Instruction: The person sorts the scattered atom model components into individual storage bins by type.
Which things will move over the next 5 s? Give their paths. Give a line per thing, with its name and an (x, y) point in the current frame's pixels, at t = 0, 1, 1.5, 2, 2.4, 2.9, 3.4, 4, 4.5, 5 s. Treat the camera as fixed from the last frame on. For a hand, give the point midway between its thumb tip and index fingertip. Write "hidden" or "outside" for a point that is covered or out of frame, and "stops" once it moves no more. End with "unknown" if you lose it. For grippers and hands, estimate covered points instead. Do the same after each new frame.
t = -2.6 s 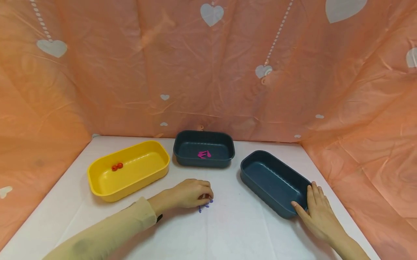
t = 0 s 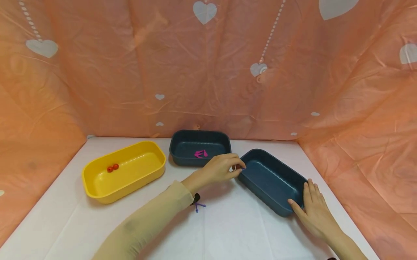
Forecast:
purple model bond stick: (237, 169) (258, 171) (261, 183) hidden hidden hidden hidden hidden hidden hidden
left hand: (240, 170) (263, 170) (262, 170) (259, 168) (252, 170) (237, 176) (220, 186) (205, 199) (199, 203) (199, 205)

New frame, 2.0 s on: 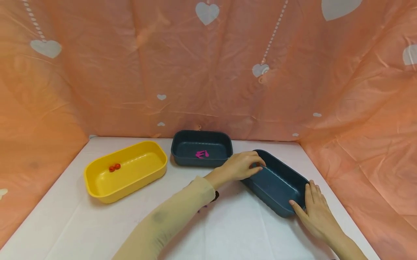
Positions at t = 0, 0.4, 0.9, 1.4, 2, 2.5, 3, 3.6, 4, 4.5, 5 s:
purple model bond stick: (205, 207) (205, 207) (205, 207) (205, 207) (205, 207) (203, 206) (203, 206) (203, 205) (205, 203) (207, 199) (212, 187)
purple model bond stick: (198, 211) (198, 211) (198, 211) (198, 211) (198, 211) (196, 208) (196, 210) (196, 210) (201, 204) (208, 197) (208, 186)
left hand: (261, 169) (253, 171) (238, 177) (222, 186) (207, 200) (201, 203) (200, 206) (200, 207) (200, 204) (204, 198) (210, 190)

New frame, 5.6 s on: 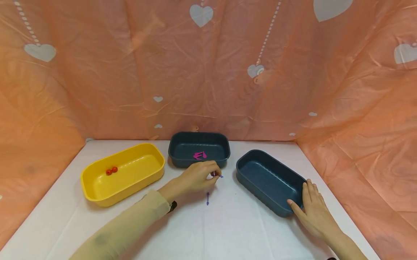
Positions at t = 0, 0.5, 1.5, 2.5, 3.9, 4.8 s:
purple model bond stick: (218, 175) (237, 169) hidden hidden hidden hidden
left hand: (217, 178) (236, 171) (256, 169) (242, 170) (211, 196) (208, 201)

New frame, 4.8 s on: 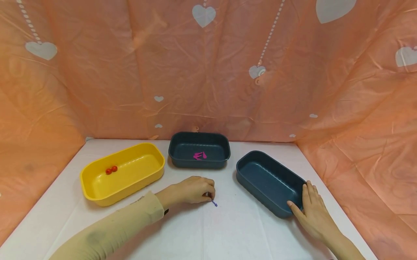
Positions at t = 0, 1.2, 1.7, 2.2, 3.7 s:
purple model bond stick: (213, 201) (224, 188) (237, 179) (247, 171) (248, 178)
left hand: (208, 202) (219, 189) (231, 180) (242, 173) unknown

